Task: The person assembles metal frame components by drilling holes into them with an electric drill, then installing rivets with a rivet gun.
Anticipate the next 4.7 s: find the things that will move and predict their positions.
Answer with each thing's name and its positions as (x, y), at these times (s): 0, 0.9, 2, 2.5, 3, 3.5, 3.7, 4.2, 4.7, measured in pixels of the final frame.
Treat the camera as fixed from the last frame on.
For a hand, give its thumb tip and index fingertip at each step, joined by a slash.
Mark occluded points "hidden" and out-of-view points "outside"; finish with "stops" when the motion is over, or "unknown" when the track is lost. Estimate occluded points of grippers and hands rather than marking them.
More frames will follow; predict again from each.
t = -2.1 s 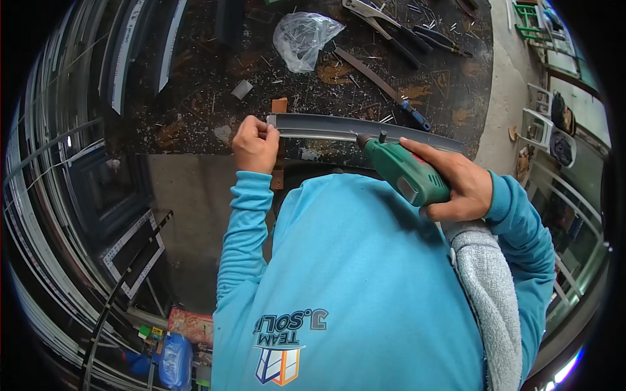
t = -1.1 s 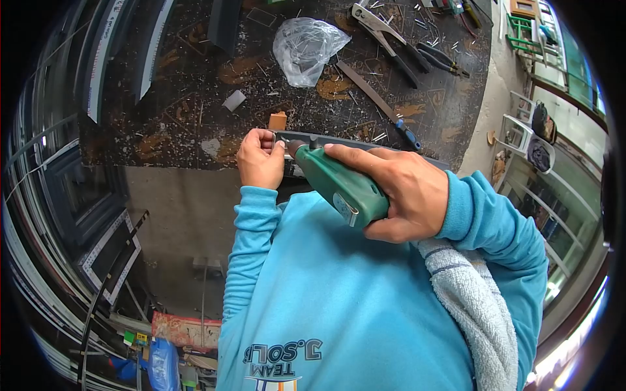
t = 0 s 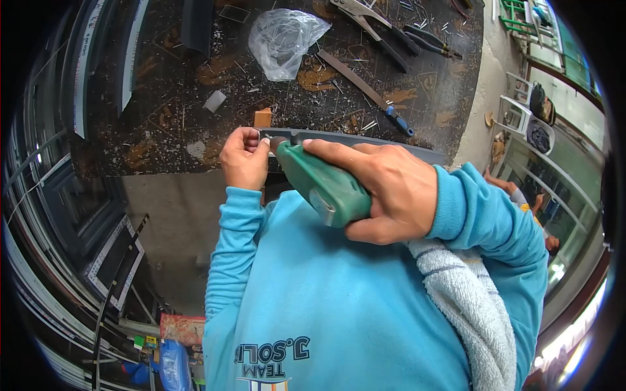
green electric drill: (319, 183) (404, 218) (361, 208) (359, 210) (355, 211) (356, 210) (357, 192) (386, 192) (341, 154)
dark gray metal frame profile: (354, 142) (345, 140) (337, 133) (337, 133) (337, 133) (337, 133) (337, 133) (337, 133) (277, 123)
small metal angle bracket: (263, 136) (226, 110) (324, 165) (324, 165) (325, 166) (325, 166) (323, 165) (212, 147) (234, 125)
left hand: (267, 138)/(260, 135) (233, 121)/(221, 121) (315, 167)/(319, 162) (317, 168)/(320, 163) (318, 167)/(320, 163) (317, 166)/(318, 164) (317, 167)/(317, 165) (207, 149)/(204, 152) (235, 128)/(230, 132)
right hand: (360, 219)/(323, 143) (430, 262)/(428, 207) (386, 246)/(375, 193) (379, 245)/(366, 192) (378, 245)/(362, 196) (380, 242)/(363, 196) (376, 233)/(364, 182) (415, 252)/(398, 193) (372, 213)/(343, 149)

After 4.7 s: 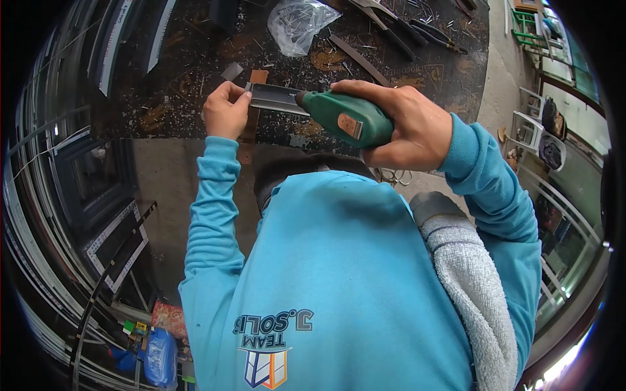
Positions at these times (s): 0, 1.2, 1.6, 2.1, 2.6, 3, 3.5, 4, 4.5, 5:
green electric drill: (346, 117) (322, 116) (321, 121) (317, 119) (284, 123) (445, 120) (449, 90) (441, 97) stops
dark gray metal frame profile: (289, 100) (273, 105) (269, 104) (269, 104) (315, 115) (351, 126) (328, 114) stops
hand rivet gun with black handles: (384, 22) (384, 22) (384, 22) (384, 22) (384, 22) (384, 22) (384, 22) (378, 16) (460, 67) (404, 117)
left hand: (248, 93)/(243, 96) (253, 93)/(246, 92) (253, 93)/(246, 98) (256, 96)/(249, 98) (255, 96)/(247, 97) (262, 95)/(247, 96) (315, 26)/(305, 17) (315, 20)/(311, 20) (383, 18)/(377, 31) (421, 33)/(416, 66)
right hand: (373, 151)/(343, 90) (346, 133)/(311, 72) (345, 137)/(308, 76) (342, 134)/(306, 75) (330, 138)/(294, 74) (473, 153)/(474, 89) (446, 82)/(467, 68) (384, 34)/(389, 26) (482, 85)/(477, 66) (437, 150)/(412, 119)

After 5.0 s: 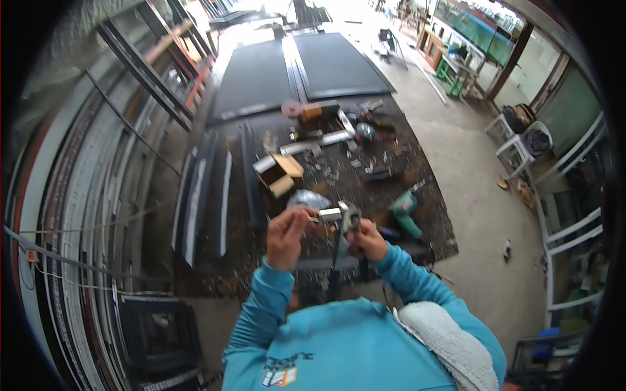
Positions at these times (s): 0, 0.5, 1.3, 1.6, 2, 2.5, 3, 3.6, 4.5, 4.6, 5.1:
green electric drill: (405, 207) (405, 207) (405, 207) (405, 207) (405, 207) (405, 207) (405, 207) (405, 207) (405, 207) (406, 205) (423, 210)
dark gray metal frame profile: (328, 264) (328, 264) (365, 256) (365, 256) (366, 257) (367, 255) (362, 251) (362, 250) (357, 260) stops
hand rivet gun with black handles: (345, 235) (333, 264) (332, 278) (332, 275) (322, 274) (324, 277) (323, 272) (322, 273) (364, 204) stops
small silver rivet: (315, 217) (295, 246) hidden hidden hidden hidden hidden hidden hidden hidden hidden
left hand: (303, 212)/(313, 217) (279, 239)/(292, 245) (290, 259)/(283, 261) (292, 261)/(286, 261) (294, 264)/(288, 261) (294, 263)/(288, 260) (294, 263)/(289, 259) (294, 261)/(289, 258) (289, 270)/(288, 254) stops
right hand: (348, 235)/(337, 232) (333, 261)/(319, 258) (316, 272)/(321, 260) (315, 272)/(320, 260) (304, 269)/(310, 257) (308, 286)/(318, 284) (322, 292)/(325, 285) (326, 301)/(329, 297) (383, 220)/(383, 205) (389, 225)/(398, 199) (408, 212)/(414, 200)

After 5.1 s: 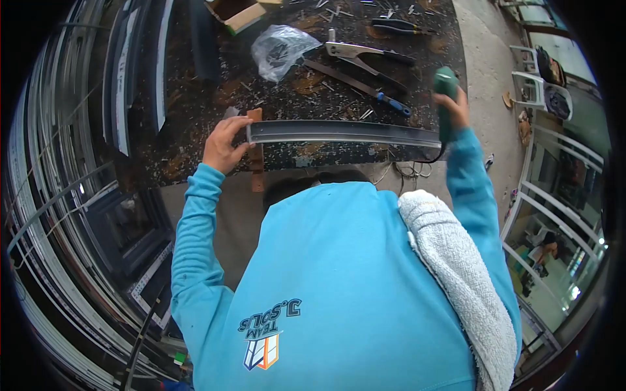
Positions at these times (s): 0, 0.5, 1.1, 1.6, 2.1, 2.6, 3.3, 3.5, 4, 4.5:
green electric drill: (446, 96) (303, 160) (290, 161) (279, 155) (277, 154) (272, 151) (266, 129) (249, 159) (436, 93) (427, 87)
left hand: (247, 144)/(249, 121) (252, 145)/(251, 120) (252, 144)/(247, 121) (253, 146)/(248, 122) (252, 145)/(248, 119) (252, 140)/(249, 116) (251, 140)/(250, 116) (251, 140)/(250, 115) (259, 86)/(255, 79) (276, 58)/(273, 54)
right hand: (436, 97)/(444, 82) (319, 191)/(298, 138) (292, 194)/(281, 140) (279, 183)/(266, 130) (280, 180)/(267, 124) (276, 173)/(264, 118) (264, 147)/(263, 110) (257, 180)/(249, 127) (424, 106)/(448, 77) (369, 80)/(370, 67)

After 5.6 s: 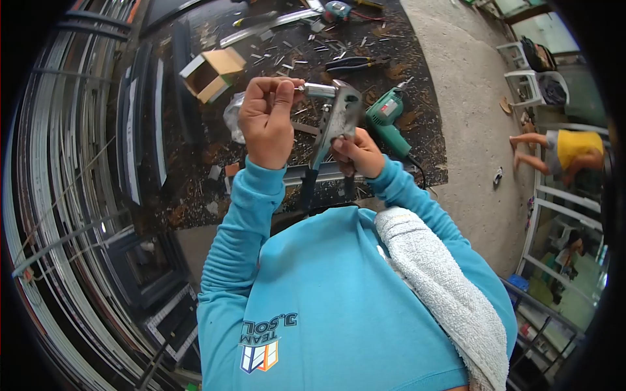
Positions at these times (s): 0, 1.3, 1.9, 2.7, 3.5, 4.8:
dark gray metal frame profile: (326, 172) (326, 167) (319, 170) (319, 173) (316, 173) (308, 174)
hand rivet gun with black handles: (333, 129) (268, 201) (271, 210) (255, 218) (272, 197) (301, 84)
brown wooden block: (232, 173) (232, 173) (232, 173) (232, 173) (232, 173) (215, 195)
left hand: (280, 83)/(286, 84) (228, 194)/(223, 176) (226, 194)/(222, 178) (226, 193)/(223, 177) (230, 195)/(227, 176) (231, 207)/(217, 202)
right hand: (335, 143)/(335, 148) (242, 208)/(263, 198) (247, 211)/(266, 212) (255, 249)/(258, 246) (272, 240)/(278, 222) (314, 187)/(304, 167)

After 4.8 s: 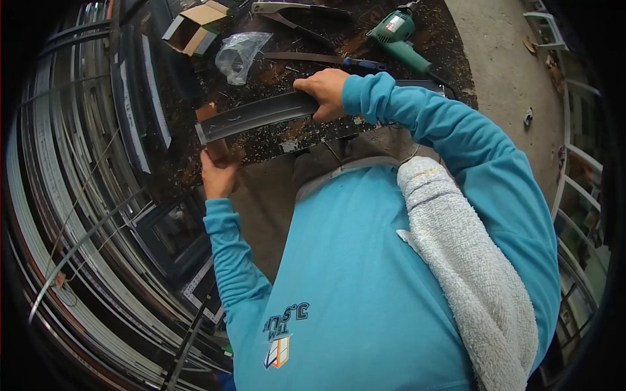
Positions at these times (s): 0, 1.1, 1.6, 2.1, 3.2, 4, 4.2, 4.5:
green electric drill: (396, 35) (396, 35) (400, 39) (426, 29) (275, 163) (283, 150) (284, 152) (287, 154)
dark gray metal frame profile: (313, 102) (315, 123) (319, 109) (302, 137) (249, 131) (267, 122) (271, 118) (280, 111)
small metal angle bracket: hidden (214, 124) (214, 124) (214, 124) (224, 133) (250, 138) stops
left hand: (233, 152)/(218, 149) (289, 152)/(281, 123) (286, 138)/(274, 117) (275, 153)/(267, 132) (223, 137)/(219, 142) (255, 139)/(251, 138) stops
right hand: (319, 113)/(305, 94) (352, 92)/(352, 99) (401, 41)/(424, 23) (407, 30)/(420, 26) (284, 196)/(267, 138) (293, 170)/(267, 124) (296, 170)/(269, 124) (299, 171)/(275, 123)

